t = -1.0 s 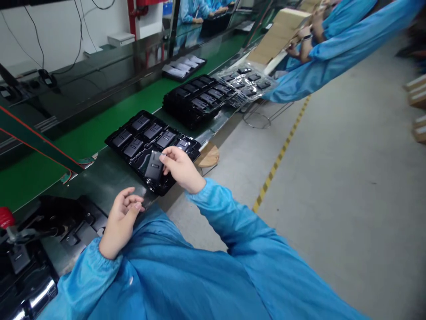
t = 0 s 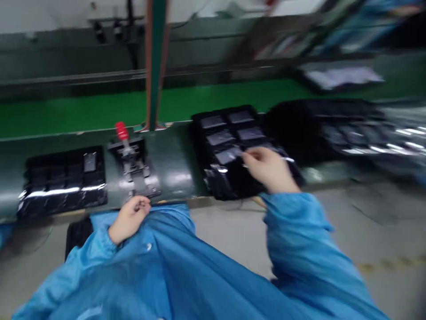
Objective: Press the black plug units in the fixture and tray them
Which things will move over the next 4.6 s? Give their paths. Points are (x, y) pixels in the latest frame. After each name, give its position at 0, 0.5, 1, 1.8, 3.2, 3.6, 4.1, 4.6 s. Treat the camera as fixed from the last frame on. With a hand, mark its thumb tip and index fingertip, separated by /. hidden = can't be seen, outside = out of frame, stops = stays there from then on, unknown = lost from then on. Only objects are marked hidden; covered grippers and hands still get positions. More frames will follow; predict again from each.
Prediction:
black plug unit: (90, 162) (90, 162) (90, 160) (83, 165) (138, 186) (137, 183) stops
left hand: (152, 206)/(150, 204) (85, 193)/(85, 191) (96, 166)/(86, 161) (86, 164)/(84, 169) (139, 190)/(129, 199) (138, 186)/(131, 195) stops

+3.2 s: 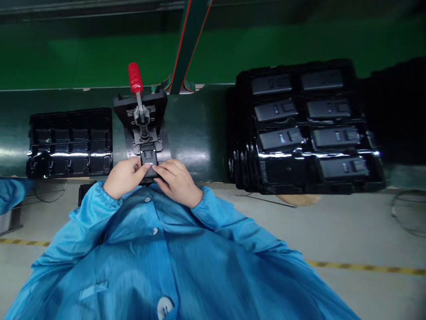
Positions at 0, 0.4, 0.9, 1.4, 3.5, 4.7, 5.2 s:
black plug unit: (148, 161) (148, 157) (148, 156) (149, 156) (144, 158) (150, 185) (178, 196)
red-handled press lever: (135, 78) (135, 78) (135, 78) (135, 78) (145, 106) (133, 82) (133, 82)
left hand: (149, 165)/(137, 173) (149, 161)/(140, 169) (149, 159)/(140, 168) (149, 160)/(141, 168) (132, 159)/(132, 151) (147, 185)/(141, 170) (175, 196)/(165, 175)
right hand: (156, 179)/(151, 168) (156, 174)/(150, 163) (156, 171)/(151, 162) (157, 168)/(152, 159) (129, 83)/(127, 100) (156, 181)/(158, 175) (183, 188)/(184, 178)

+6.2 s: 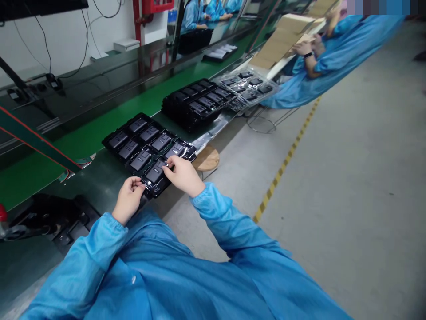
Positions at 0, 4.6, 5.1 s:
left hand: (145, 185)/(141, 180) (254, 109)/(251, 116) (248, 105)/(235, 117)
right hand: (165, 168)/(168, 167) (289, 87)/(288, 89) (268, 87)/(263, 91)

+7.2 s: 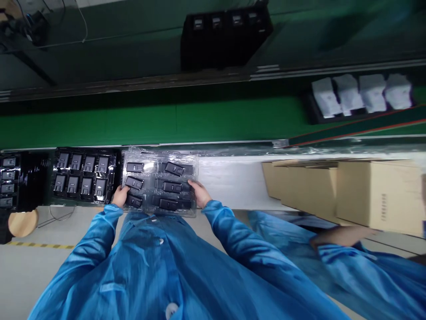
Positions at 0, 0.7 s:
clear plastic tray of black units: (160, 183) (162, 175)
left hand: (128, 187)/(128, 186) (129, 170)/(127, 171)

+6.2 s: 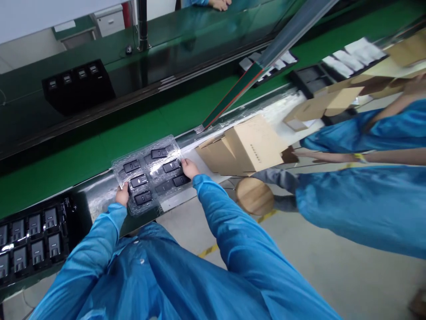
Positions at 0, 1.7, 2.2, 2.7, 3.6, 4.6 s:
black tray of eight plug units: (30, 242) (30, 242) (30, 242) (30, 242) (13, 251) (2, 250)
right hand: (179, 162)/(181, 161) (187, 162)/(186, 164) (196, 193)/(189, 195) (154, 238)/(155, 238) (75, 225)/(82, 216) (69, 226)/(76, 218)

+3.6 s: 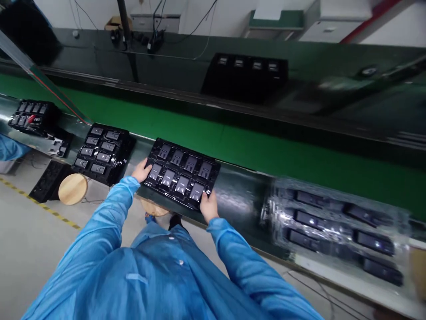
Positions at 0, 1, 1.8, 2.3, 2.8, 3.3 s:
black tray of eight plug units: (180, 174) (180, 168) (183, 165) (194, 167) (222, 184) (237, 195)
left hand: (151, 166)/(148, 159) (150, 164)/(149, 159) (151, 158)/(151, 158) (155, 160)/(159, 162) (174, 173)/(178, 177) unknown
right hand: (204, 192)/(205, 188) (205, 190)/(206, 187) (202, 186)/(204, 182) (209, 189)/(207, 186) (248, 208)/(237, 203) (270, 231)/(257, 223)

